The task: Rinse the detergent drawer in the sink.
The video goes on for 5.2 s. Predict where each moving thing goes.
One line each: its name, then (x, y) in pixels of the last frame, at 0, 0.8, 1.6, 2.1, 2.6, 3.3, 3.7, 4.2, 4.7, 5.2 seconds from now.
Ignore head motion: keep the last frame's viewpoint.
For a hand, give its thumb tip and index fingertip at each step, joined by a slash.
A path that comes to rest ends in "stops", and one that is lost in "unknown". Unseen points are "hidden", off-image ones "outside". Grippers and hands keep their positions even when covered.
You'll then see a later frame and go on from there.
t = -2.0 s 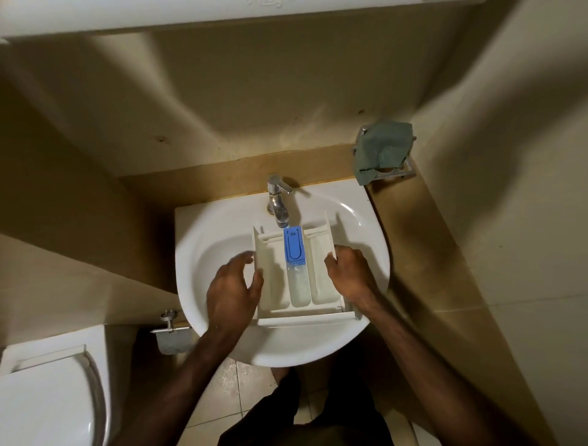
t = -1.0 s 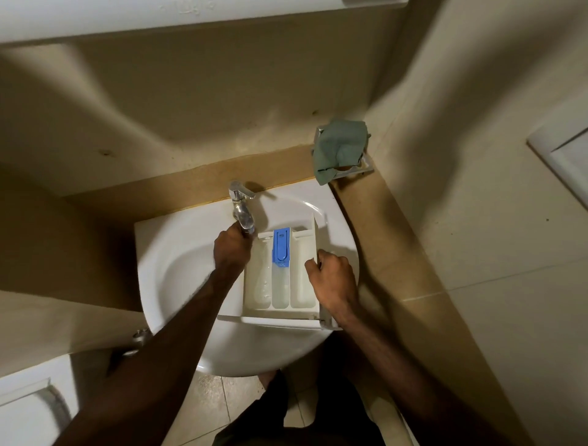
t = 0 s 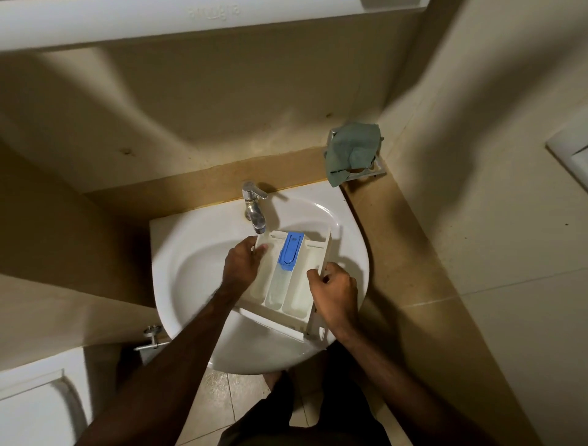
white detergent drawer with blue insert: (284, 280) (269, 282) (271, 270) (276, 267) (283, 263) (280, 266) (276, 266) stops
left hand: (264, 242)/(261, 244) (258, 244)/(252, 236) (252, 257)/(245, 240) (247, 248)/(248, 233) (274, 276)/(264, 262) (272, 271)/(277, 246) (262, 262)/(262, 258) (292, 262)/(302, 245) (294, 259)/(303, 242) (264, 263)/(271, 261)
right hand: (309, 271)/(315, 280) (300, 262)/(302, 255) (306, 269)/(310, 253) (315, 274)/(314, 259) (319, 281)/(316, 274) (311, 284)/(311, 272) stops

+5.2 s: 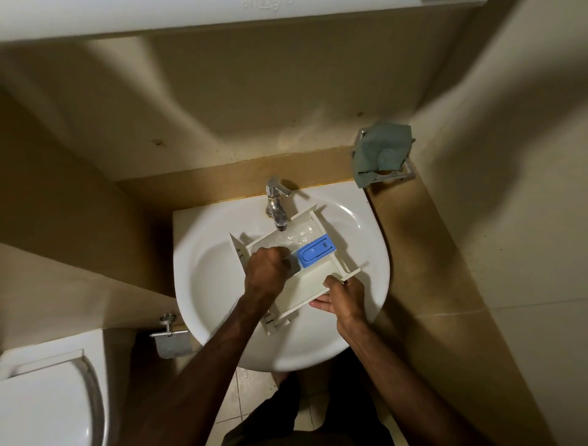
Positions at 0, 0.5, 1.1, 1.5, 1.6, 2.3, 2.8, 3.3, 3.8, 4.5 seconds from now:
white detergent drawer with blue insert: (294, 269) (300, 269) (300, 268) (297, 273) (298, 275) (311, 266) (308, 267) (305, 267) (308, 264) (306, 261)
left hand: (283, 260)/(290, 259) (284, 264)/(292, 256) (260, 259)/(263, 254) (265, 254)/(266, 252) (266, 253)/(268, 251) (275, 228)/(275, 252) (276, 229)/(279, 256) (278, 245)/(280, 251) (284, 248)/(287, 252) (286, 238)/(278, 257)
right hand: (326, 285)/(325, 271) (337, 283)/(340, 268) (343, 260)/(344, 264) (318, 237)/(333, 233) (305, 246)/(334, 232) (316, 250)/(358, 214) (306, 253)/(345, 223) (303, 255)/(340, 223) (309, 252)/(352, 224) (313, 243)/(355, 228)

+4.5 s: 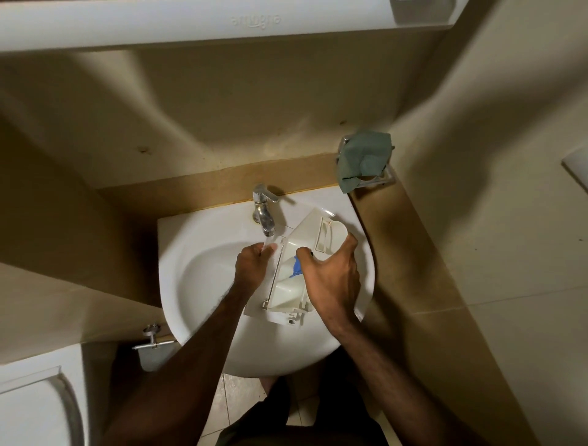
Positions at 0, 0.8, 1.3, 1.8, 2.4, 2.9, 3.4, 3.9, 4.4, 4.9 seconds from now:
white detergent drawer with blue insert: (294, 266) (295, 243) (295, 239) (299, 249) (303, 239) (307, 244) (311, 253) stops
left hand: (273, 243)/(265, 262) (269, 243)/(266, 255) (272, 257)/(272, 258) (275, 240)/(271, 252) (263, 240)/(264, 241) (264, 239)/(266, 243) (265, 235)/(269, 244) (265, 249)/(272, 250) (267, 247)/(270, 253) (262, 243)/(267, 246)
right hand: (301, 248)/(341, 232) (301, 218)/(345, 216) (299, 210)/(341, 211) (290, 270)/(298, 225) (305, 240)/(308, 212) (303, 238)/(316, 212) (311, 243)/(332, 224) (307, 250)/(330, 234) (312, 263)/(325, 227) (310, 252)/(333, 216)

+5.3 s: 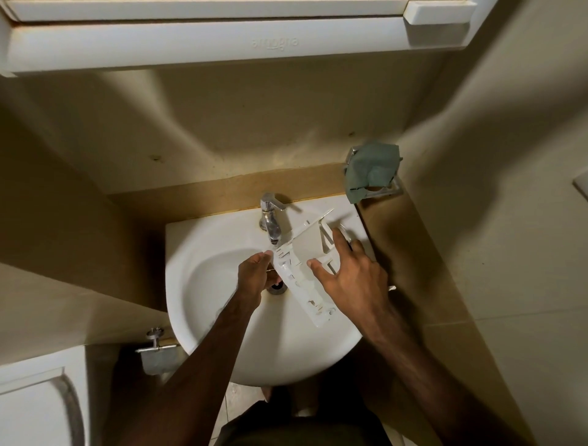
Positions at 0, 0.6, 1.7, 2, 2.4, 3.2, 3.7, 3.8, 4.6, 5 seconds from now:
white detergent drawer with blue insert: (315, 265) (315, 282) (311, 286) (302, 284) (303, 279) (307, 273) (305, 261) stops
left hand: (269, 254)/(276, 259) (269, 255)/(272, 263) (277, 255)/(281, 260) (272, 254)/(275, 261) (284, 245)/(276, 256) (277, 254)/(273, 265) (280, 241)/(278, 251) (283, 239)/(279, 250) (274, 249)/(270, 250) (267, 255)/(273, 256)
right hand: (312, 259)/(337, 224) (305, 250)/(325, 256) (334, 249)/(332, 275) (329, 248)/(327, 274) (339, 251)/(333, 269) (351, 251)/(340, 267) (342, 273)/(361, 242) (325, 287)/(334, 234) (343, 270)/(330, 239) (339, 267)/(330, 232)

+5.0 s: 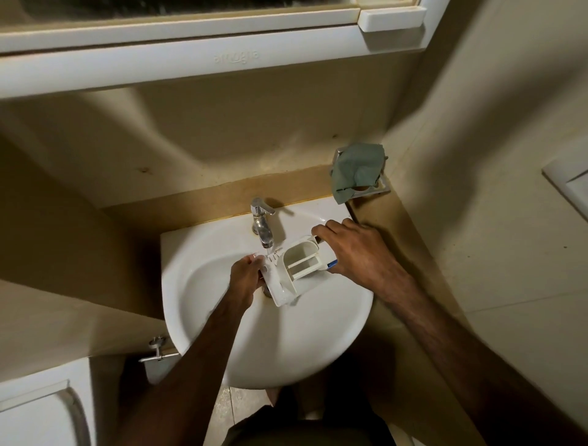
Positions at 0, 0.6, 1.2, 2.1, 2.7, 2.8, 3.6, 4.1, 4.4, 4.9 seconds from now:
white detergent drawer with blue insert: (301, 263) (301, 258) (307, 261) (299, 287) (270, 295) (268, 292) (265, 289) (275, 295) (275, 296) (271, 298)
left hand: (262, 260)/(267, 260) (266, 265)/(271, 266) (269, 261)/(273, 261) (259, 264)/(265, 268) (229, 277)/(238, 280) (232, 276)/(239, 280) (225, 272)/(242, 277) (243, 295)/(244, 291) (240, 300)/(242, 290) (235, 300)/(241, 293)
right hand: (331, 268)/(320, 234) (316, 263)/(319, 229) (311, 259)/(326, 226) (316, 280)/(326, 268) (293, 274)/(295, 278) (293, 269)/(294, 276) (297, 265)/(297, 272) (315, 272)/(309, 277) (314, 271)/(309, 271) (315, 274)/(312, 275)

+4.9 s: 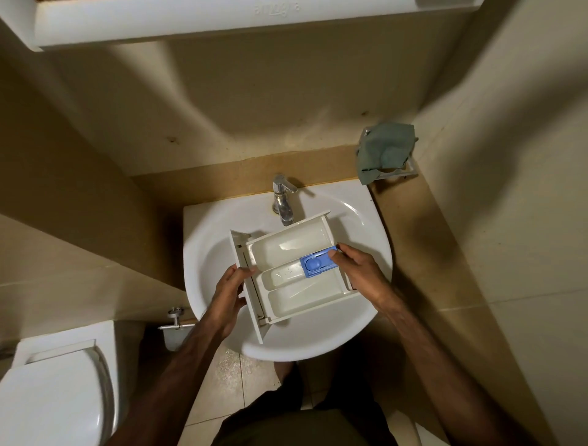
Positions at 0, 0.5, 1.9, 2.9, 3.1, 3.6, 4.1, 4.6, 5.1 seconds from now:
white detergent drawer with blue insert: (288, 274) (289, 271) (311, 270) (350, 252) (341, 251) (334, 236) (313, 222) (287, 216) (295, 229)
left hand: (254, 272)/(259, 267) (264, 258)/(255, 264) (291, 259)/(298, 248) (272, 203)/(301, 186) (269, 198)/(287, 198) (305, 279)/(300, 226) (294, 250)/(281, 228) (250, 203)/(253, 190) (263, 226)/(262, 209)
right hand: (334, 254)/(330, 255) (329, 248)/(321, 261) (347, 246)/(334, 256) (388, 242)/(367, 252) (384, 240)/(364, 253) (374, 231)/(358, 241) (350, 220)/(324, 235) (323, 222)/(328, 211) (327, 237)/(330, 241)

